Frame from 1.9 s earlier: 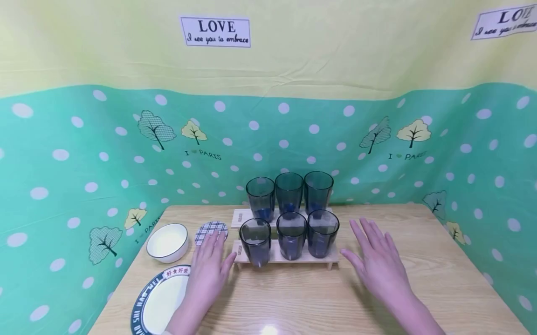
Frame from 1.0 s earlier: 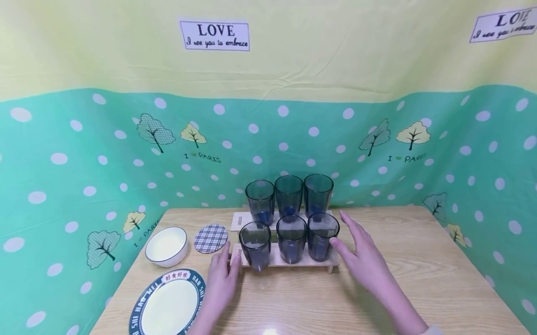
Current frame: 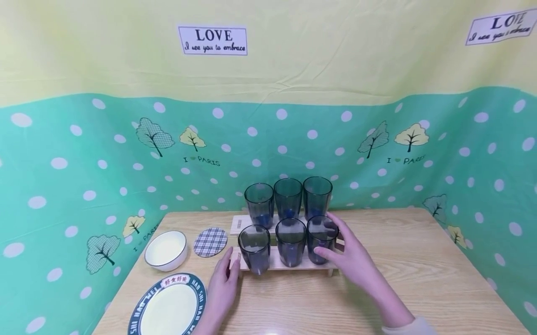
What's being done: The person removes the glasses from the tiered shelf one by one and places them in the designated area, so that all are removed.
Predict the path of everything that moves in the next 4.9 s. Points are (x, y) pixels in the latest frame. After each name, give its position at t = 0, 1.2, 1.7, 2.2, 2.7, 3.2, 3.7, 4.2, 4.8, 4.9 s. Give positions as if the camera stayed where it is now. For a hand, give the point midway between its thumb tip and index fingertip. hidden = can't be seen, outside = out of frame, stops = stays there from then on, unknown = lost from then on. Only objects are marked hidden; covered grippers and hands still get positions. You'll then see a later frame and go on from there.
smoky grey glass tumbler: (321, 240) (331, 240) (348, 235) (360, 229) (361, 224) (358, 221) (356, 224) stops
right hand: (320, 231) (329, 231) (347, 224) (361, 219) (363, 215) (362, 214) (360, 216) stops

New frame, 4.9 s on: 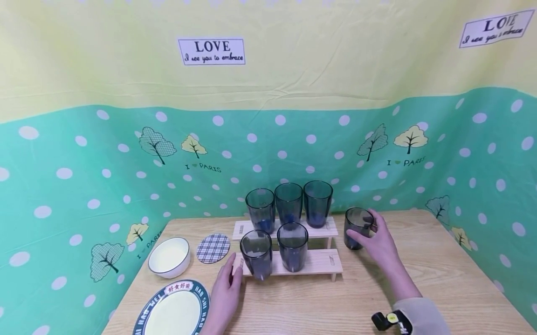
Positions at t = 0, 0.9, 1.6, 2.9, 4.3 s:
smoky grey glass tumbler: (292, 247) (292, 247) (292, 247) (293, 246) (307, 246)
right hand: (360, 220) (357, 205) (313, 225) (287, 237) (301, 236)

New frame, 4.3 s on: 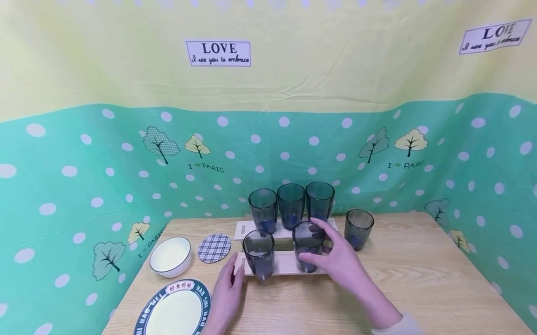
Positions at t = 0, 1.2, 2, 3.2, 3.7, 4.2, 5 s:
smoky grey glass tumbler: (308, 247) (379, 248) (393, 237) (387, 231) stops
right hand: (303, 236) (378, 235) (396, 223) (387, 221) (389, 219) (389, 212) (321, 223)

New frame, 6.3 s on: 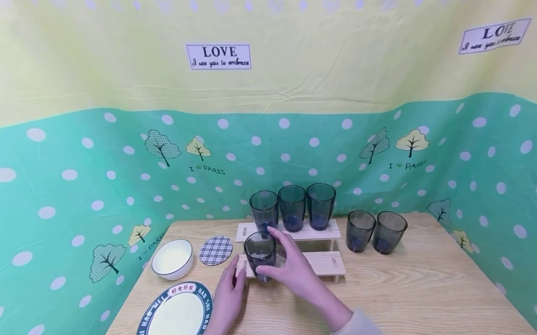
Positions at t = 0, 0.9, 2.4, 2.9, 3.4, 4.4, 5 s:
smoky grey glass tumbler: (261, 256) (261, 255) (275, 258) (311, 253) (349, 252) (412, 245) (426, 239)
right hand: (259, 248) (256, 249) (271, 250) (308, 246) (349, 243) (417, 233) (438, 225)

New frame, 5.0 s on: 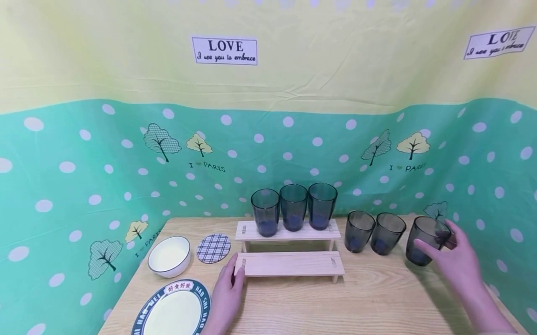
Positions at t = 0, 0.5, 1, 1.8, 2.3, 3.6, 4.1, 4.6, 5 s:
right hand: (436, 227) (430, 225) (427, 226) (425, 226) (432, 221) (346, 196) (325, 195) (321, 194) (320, 194)

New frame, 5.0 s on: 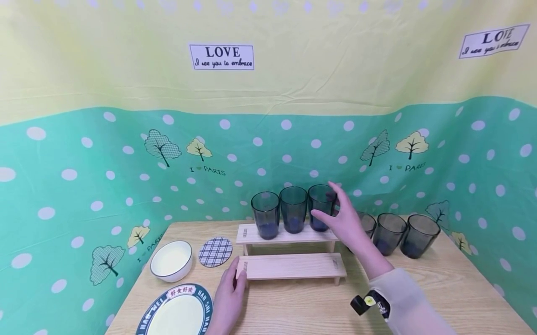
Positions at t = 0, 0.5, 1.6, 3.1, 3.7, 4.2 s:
dark teal glass tumbler: (321, 207) (322, 208) (343, 230) (372, 255) stops
right hand: (320, 195) (321, 197) (343, 217) (373, 245) (370, 247) (368, 248)

